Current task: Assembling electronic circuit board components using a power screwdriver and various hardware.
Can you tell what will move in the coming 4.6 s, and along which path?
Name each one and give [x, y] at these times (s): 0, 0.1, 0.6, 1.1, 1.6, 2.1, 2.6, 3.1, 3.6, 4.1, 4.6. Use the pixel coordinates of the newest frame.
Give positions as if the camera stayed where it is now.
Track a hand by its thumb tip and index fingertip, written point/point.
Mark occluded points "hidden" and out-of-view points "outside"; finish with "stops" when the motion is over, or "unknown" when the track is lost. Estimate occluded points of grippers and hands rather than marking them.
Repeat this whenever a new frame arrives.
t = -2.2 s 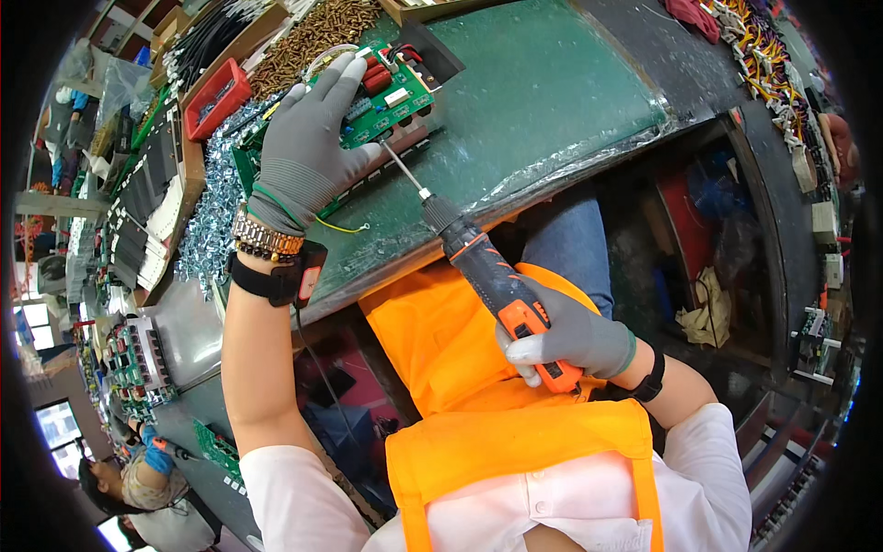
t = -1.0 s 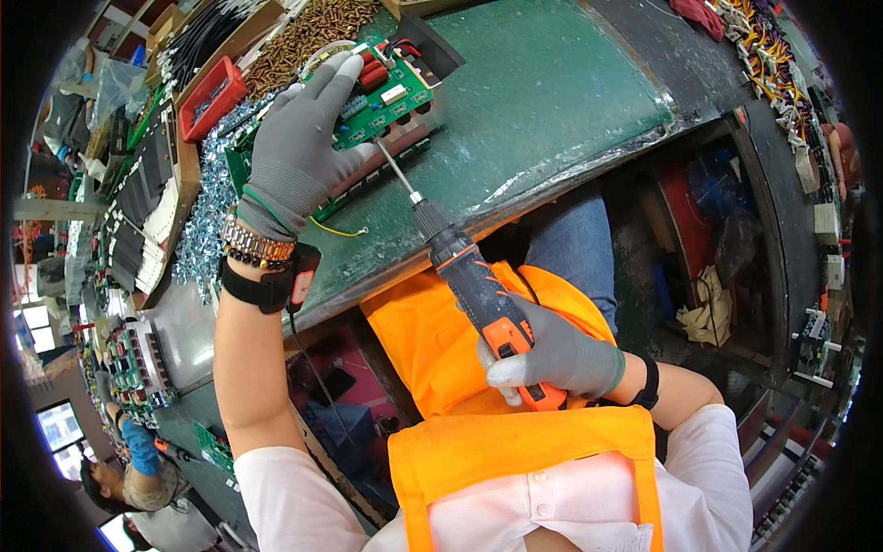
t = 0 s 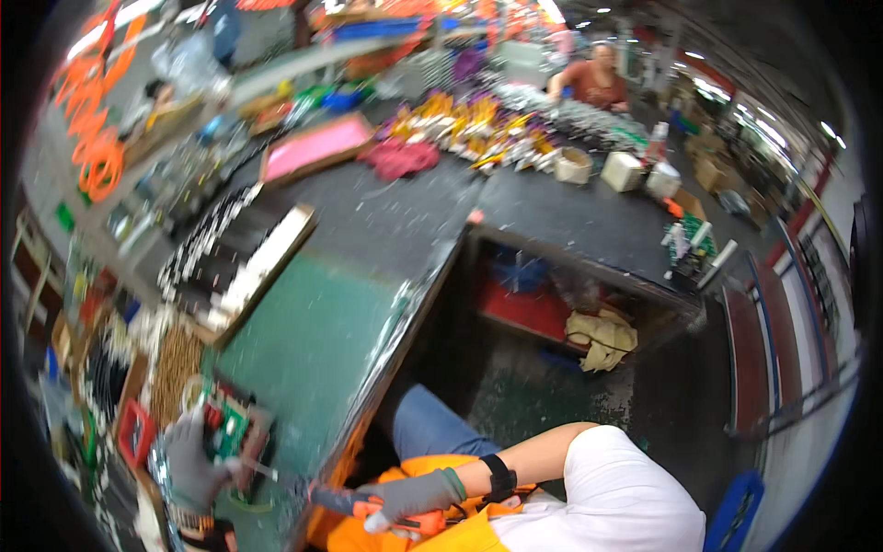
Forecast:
orange and black power screwdriver: [370, 506] [376, 498] [367, 435] [351, 415] [339, 417] [331, 449] [319, 480] [325, 483] [325, 483] [311, 479] [327, 468]
green circuit board with aluminium heatsink: [228, 439] [228, 439] [245, 442] [251, 438] [221, 405] stops
small silver screw with clamp: hidden hidden hidden hidden hidden hidden [194, 486] [207, 480] [211, 477] hidden hidden
left hand: [248, 471]/[201, 410] [242, 470]/[194, 409] [221, 476]/[206, 448] [256, 475]/[209, 431] [193, 465]/[170, 456] [210, 483]/[207, 484] [170, 478]/[163, 468] [199, 478]/[191, 462] [196, 468]/[196, 457] [188, 468]/[189, 460] [180, 444]/[173, 419]
right hand: [369, 528]/[368, 521] [385, 521]/[385, 514] [372, 440]/[359, 451] [378, 415]/[373, 442] [375, 440]/[336, 426] [374, 483]/[330, 459] [359, 508]/[317, 475] [358, 518]/[347, 489] [362, 519]/[344, 493] [356, 517]/[335, 497] [370, 504]/[317, 472]

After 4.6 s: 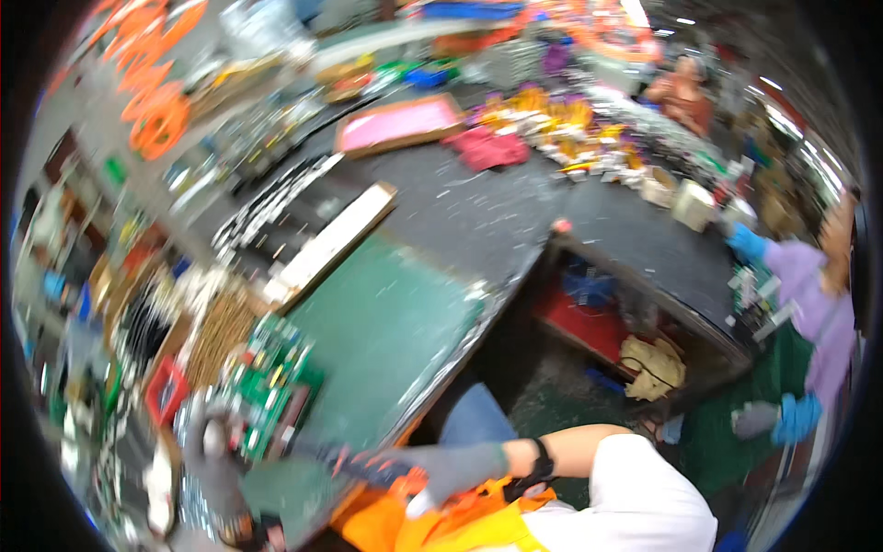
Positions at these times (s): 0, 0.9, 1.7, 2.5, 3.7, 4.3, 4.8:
orange and black power screwdriver: [379, 471] [410, 472] [404, 470] [397, 480] [401, 475] [483, 303] [341, 306]
green circuit board with aluminium heatsink: [269, 389] [269, 389] [269, 389] [269, 389] [269, 389] [273, 421] [304, 430]
left hand: [221, 423]/[217, 395] [290, 442]/[250, 373] [284, 431]/[252, 377] [281, 427]/[252, 376] [287, 426]/[256, 380] [272, 414]/[257, 388] [315, 438]/[278, 408]
right hand: [418, 514]/[365, 471] [438, 499]/[415, 482] [432, 496]/[414, 484] [429, 512]/[401, 494] [426, 492]/[404, 486] [492, 320]/[467, 262] [357, 333]/[311, 201]

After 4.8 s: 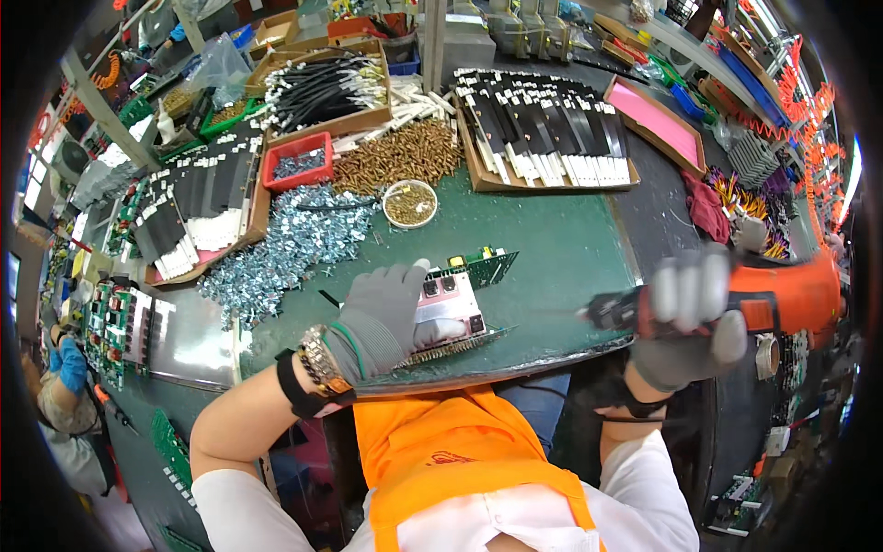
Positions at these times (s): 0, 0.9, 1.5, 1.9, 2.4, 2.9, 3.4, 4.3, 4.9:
orange and black power screwdriver: [717, 301] [592, 246] [613, 238] [608, 242] [606, 204] [594, 176] [536, 157] [519, 159] [520, 163]
green circuit board with aluminium heatsink: [435, 310] [427, 327] stops
small silver screw with clamp: hidden [336, 283] [408, 314] [418, 325] [430, 317] [447, 302] [429, 274] [431, 283] [431, 283]
left hand: [458, 331]/[428, 273] [326, 276]/[332, 274] [389, 310]/[402, 294] [398, 314]/[412, 307] [416, 309]/[420, 293] [434, 344]/[438, 280] [448, 374]/[430, 305] [439, 362]/[428, 296] [350, 263]/[347, 258]
right hand: [733, 337]/[743, 210] [537, 310]/[523, 197] [671, 301]/[658, 115] [653, 340]/[662, 143] [658, 262]/[622, 95] [538, 214]/[524, 126] [487, 259]/[451, 110] [444, 235]/[456, 162] [489, 223]/[475, 78]

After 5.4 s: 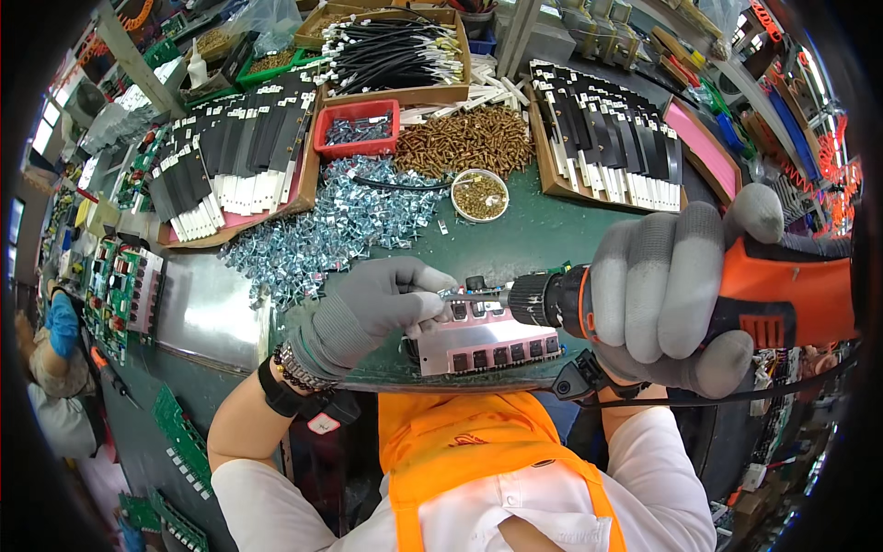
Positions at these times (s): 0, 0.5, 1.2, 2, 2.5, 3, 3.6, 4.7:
orange and black power screwdriver: [704, 297] [676, 244] [648, 213] [558, 279] [574, 273] [568, 256] [586, 231] [565, 255]
left hand: [437, 302]/[448, 289] [441, 317]/[446, 307] [459, 370]/[440, 307] [459, 368]/[438, 311] [473, 389]/[441, 308] stops
right hand: [746, 355]/[768, 167] [641, 279]/[615, 100] [551, 260]/[553, 140] [501, 415]/[493, 134] [607, 254]/[461, 115] [715, 427]/[474, 236] [762, 273]/[521, 96] [495, 330]/[475, 146]

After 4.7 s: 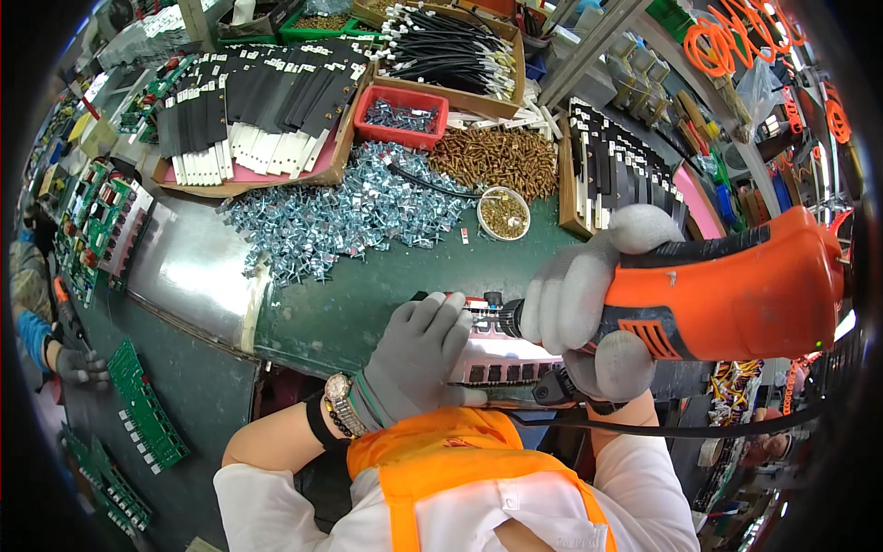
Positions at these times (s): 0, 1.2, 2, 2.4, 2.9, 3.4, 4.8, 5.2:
orange and black power screwdriver: [683, 297] [694, 295] [730, 450] [722, 457] [729, 421] [714, 387] [674, 423] [712, 415]
left hand: [480, 396]/[467, 318] [324, 278]/[332, 271] [448, 399]/[461, 380] [453, 398]/[459, 385] [457, 392]/[457, 374] [462, 394]/[468, 371] [459, 385]/[465, 374] [388, 250]/[386, 238]
right hand: [631, 347]/[607, 185] [637, 398]/[620, 215] [695, 519]/[765, 415] [707, 506]/[760, 411] [733, 462]/[745, 311] [670, 429]/[676, 296] [585, 491]/[611, 388] [664, 473]/[663, 319]

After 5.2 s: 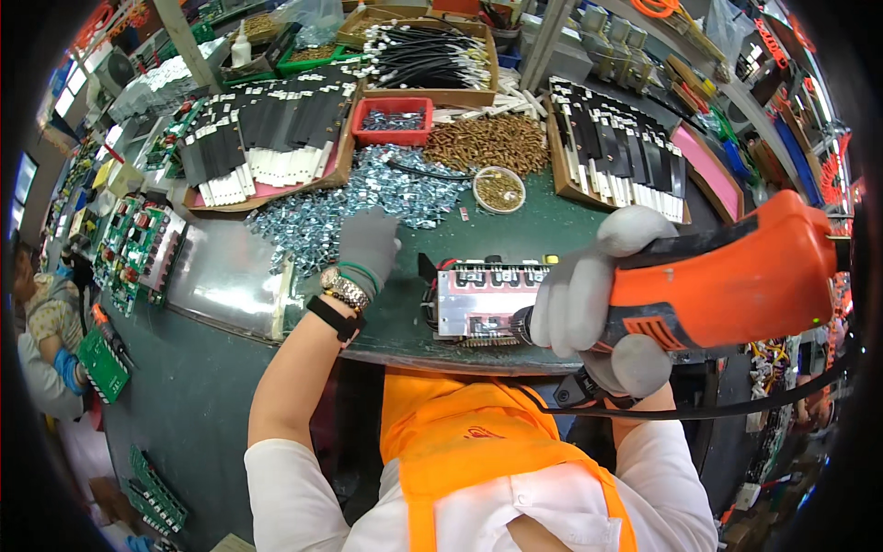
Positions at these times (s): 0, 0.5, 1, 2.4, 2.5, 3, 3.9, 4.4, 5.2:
orange and black power screwdriver: [683, 287] [696, 277] [732, 331] [714, 298] [713, 304] [689, 313] [702, 290] [741, 312] [755, 335]
small silver screw with clamp: hidden hidden [500, 326] [524, 325] [522, 326] [519, 328] [535, 322] [535, 322] hidden
left hand: [398, 238]/[395, 228] [391, 244]/[402, 251] [471, 330]/[478, 323] [512, 368]/[527, 335] [515, 366]/[525, 338] [520, 366]/[523, 348] [430, 230]/[434, 225] [402, 210]/[400, 202] [512, 308]/[519, 307]
right hand: [638, 358]/[600, 203] [681, 357]/[651, 209] [750, 406]/[776, 266] [676, 317]/[663, 204] [653, 360]/[652, 230] [641, 398]/[635, 270] [646, 348]/[639, 223] [710, 375]/[710, 248] [781, 388]/[806, 270]

